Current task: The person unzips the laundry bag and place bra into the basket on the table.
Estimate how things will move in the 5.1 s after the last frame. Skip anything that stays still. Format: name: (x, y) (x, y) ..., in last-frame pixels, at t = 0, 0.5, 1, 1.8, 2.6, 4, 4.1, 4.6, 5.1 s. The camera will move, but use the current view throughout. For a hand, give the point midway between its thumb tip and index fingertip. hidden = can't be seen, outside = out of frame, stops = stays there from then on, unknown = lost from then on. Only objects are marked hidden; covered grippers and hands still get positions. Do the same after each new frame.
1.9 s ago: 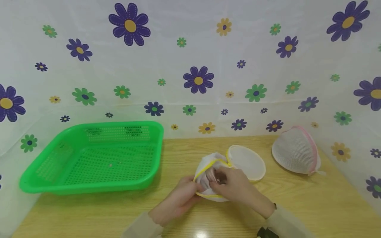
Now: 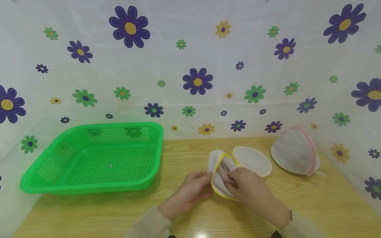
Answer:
white mesh laundry bag with yellow trim: (229, 172) (225, 174) (228, 168) (227, 166) (220, 158) stops
dusty pink bra: (226, 172) (221, 165) (226, 157) (229, 147) (222, 137) (224, 133) (221, 132) (194, 127) (169, 122)
left hand: (207, 171) (197, 161) (185, 176) (127, 183) (128, 182) (125, 182) (123, 182) (118, 182) (123, 189)
right hand: (220, 180) (223, 170) (230, 162) (233, 152) (227, 140) (227, 135) (225, 134) (201, 129) (178, 123)

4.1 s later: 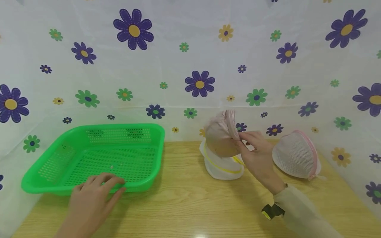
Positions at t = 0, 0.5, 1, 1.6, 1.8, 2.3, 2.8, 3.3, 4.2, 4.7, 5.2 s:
white mesh laundry bag with yellow trim: (224, 165) (224, 165) (224, 165) (224, 165) (224, 165) (224, 165) (224, 165) (224, 165) (224, 165) (228, 158) (224, 150)
dusty pink bra: (223, 134) (196, 128) (171, 124) (138, 132) (134, 143) (132, 167) (134, 165) (132, 163) (135, 164) stops
right hand: (227, 137) (202, 131) (180, 125) (153, 133) (146, 142) (143, 156) (147, 168) (142, 167) (220, 149) (221, 171) (215, 162)

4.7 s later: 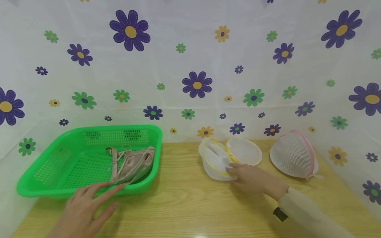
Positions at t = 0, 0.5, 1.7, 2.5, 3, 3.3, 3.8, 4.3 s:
white mesh laundry bag with yellow trim: (225, 158) (221, 151) stops
white mesh laundry bag with pink zipper: (293, 155) (293, 155) (293, 159) (265, 188) (231, 191) (217, 189) (211, 187) (210, 185)
left hand: (122, 190) (121, 190) (122, 190) (122, 189) (122, 190) (123, 189) (128, 190) (170, 201)
right hand: (220, 172) (213, 163) (287, 160) (261, 189) (228, 192) (216, 187) (210, 179) (207, 166)

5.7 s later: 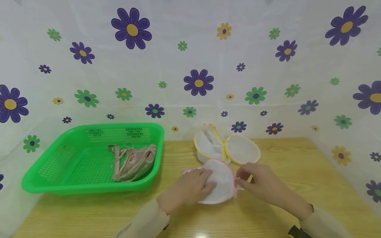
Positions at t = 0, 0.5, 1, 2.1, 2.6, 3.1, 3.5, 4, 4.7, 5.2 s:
white mesh laundry bag with pink zipper: (213, 182) (211, 180) (211, 181) (211, 183) (210, 179) (205, 177) stops
left hand: (206, 173) (210, 177) (209, 183) (209, 185) (206, 183) (203, 194) (200, 195) (194, 198) (188, 199) (186, 197)
right hand: (227, 176) (226, 188) (227, 191) (228, 185) (220, 188) (213, 188) stops

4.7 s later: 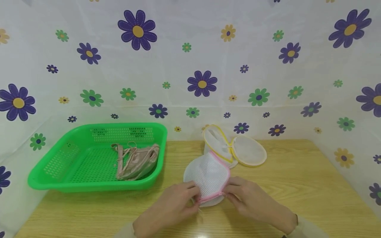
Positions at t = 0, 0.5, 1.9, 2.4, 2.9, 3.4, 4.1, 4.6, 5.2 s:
white mesh laundry bag with pink zipper: (207, 178) (207, 178) (206, 183) (204, 188) (203, 186) stops
left hand: (191, 198) (188, 197) (183, 185) (188, 177) (186, 173) (186, 170) (194, 172) stops
right hand: (215, 189) (214, 190) (209, 189) (202, 185) (206, 184) (206, 184) (204, 179) (207, 179) (213, 176)

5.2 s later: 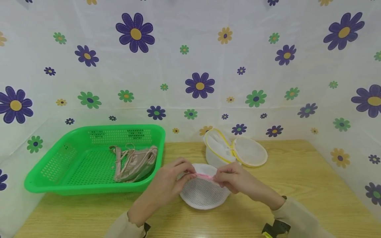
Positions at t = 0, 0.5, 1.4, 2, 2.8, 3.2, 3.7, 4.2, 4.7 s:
left hand: (190, 172) (188, 171) (198, 173) (196, 176) (193, 177) (193, 178) (191, 177) (190, 176) (188, 175)
right hand: (212, 177) (214, 177) (212, 176) (214, 179) (217, 180) (217, 180) (220, 180) stops

